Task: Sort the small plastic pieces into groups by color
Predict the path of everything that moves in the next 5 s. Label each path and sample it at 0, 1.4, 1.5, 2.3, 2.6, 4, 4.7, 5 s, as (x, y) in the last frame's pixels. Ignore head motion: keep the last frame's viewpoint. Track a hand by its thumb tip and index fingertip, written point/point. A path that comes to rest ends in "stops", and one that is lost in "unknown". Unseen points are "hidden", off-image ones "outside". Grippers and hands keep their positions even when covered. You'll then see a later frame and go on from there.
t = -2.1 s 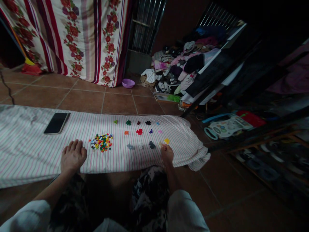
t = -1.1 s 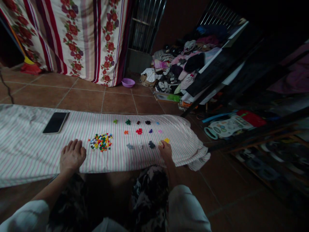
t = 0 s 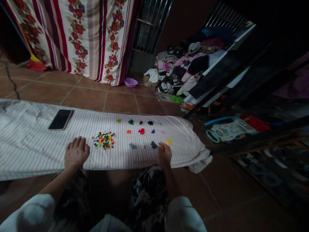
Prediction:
right hand: (161, 147)/(159, 144) (127, 147)/(123, 144) (125, 147)/(121, 145) (123, 146)/(120, 144) (139, 142)/(137, 141) (151, 142)/(149, 141) (147, 144)/(144, 144) (147, 144)/(144, 143)

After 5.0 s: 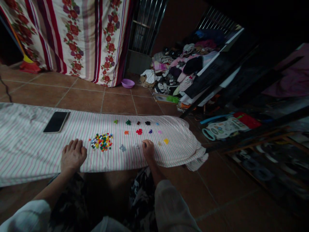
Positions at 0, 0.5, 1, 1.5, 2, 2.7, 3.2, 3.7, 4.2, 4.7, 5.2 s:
small green plastic piece: hidden hidden hidden hidden hidden hidden hidden hidden (113, 145) (128, 126) (131, 122)
right hand: (144, 144)/(141, 144) (156, 141)/(154, 140) (155, 144)/(152, 143) (155, 145)/(152, 143) (154, 145)/(150, 142) (115, 153)/(112, 151) (111, 149)/(110, 148) (111, 149)/(110, 149) (116, 147)/(112, 145) (130, 128)/(127, 126) (133, 122)/(131, 121)

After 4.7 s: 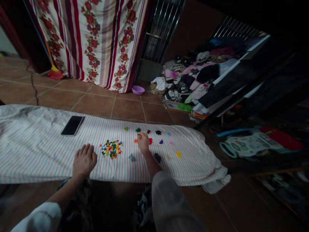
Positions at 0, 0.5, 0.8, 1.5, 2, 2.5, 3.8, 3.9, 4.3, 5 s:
right hand: (139, 137)/(136, 134) (143, 131)/(141, 130) (143, 129)/(141, 128) (142, 131)/(138, 128) (118, 155)/(113, 154) (118, 160)/(113, 158) (117, 154)/(113, 153) stops

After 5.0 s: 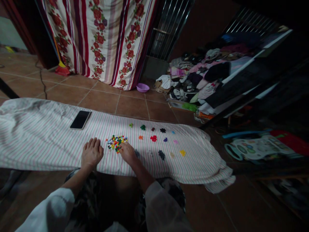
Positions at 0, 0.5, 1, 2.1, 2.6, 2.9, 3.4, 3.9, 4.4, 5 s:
small green plastic piece: hidden hidden hidden hidden hidden hidden (123, 141) (140, 131) (146, 128) (145, 129)
right hand: (122, 149)/(118, 148) (121, 149)/(119, 148) (121, 149)/(119, 149) (122, 147)/(119, 148) (122, 148)/(118, 148) (121, 148)/(118, 148) (125, 143)/(122, 141) (140, 132)/(138, 131) (147, 129)/(145, 127) (145, 130)/(143, 128)

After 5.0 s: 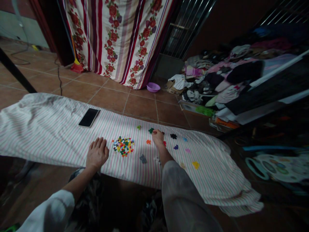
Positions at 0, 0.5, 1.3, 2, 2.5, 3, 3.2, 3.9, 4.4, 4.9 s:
small yellow plastic piece: hidden hidden hidden (129, 143) (142, 144) (171, 149) (185, 156) (198, 167) hidden hidden
right hand: (154, 133)/(152, 132) (152, 135)/(149, 133) (131, 145)/(129, 142) (131, 145)/(128, 143) (143, 146)/(141, 144) (173, 151)/(169, 148) (186, 158)/(183, 155) (200, 171)/(197, 167) (200, 171)/(198, 166) unknown

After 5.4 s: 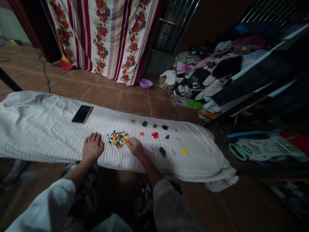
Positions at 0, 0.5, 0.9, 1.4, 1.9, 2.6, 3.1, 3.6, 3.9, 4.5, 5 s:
small yellow plastic piece: hidden hidden hidden hidden (124, 138) (160, 141) (188, 153) (187, 152) hidden hidden hidden
right hand: (128, 143)/(125, 142) (127, 142)/(123, 141) (126, 142)/(123, 143) (126, 142)/(123, 140) (126, 140)/(122, 138) (161, 143)/(158, 141) (191, 154)/(190, 153) (189, 153)/(186, 151) (188, 153)/(187, 151) (162, 141)/(159, 137) (125, 142)/(123, 141)

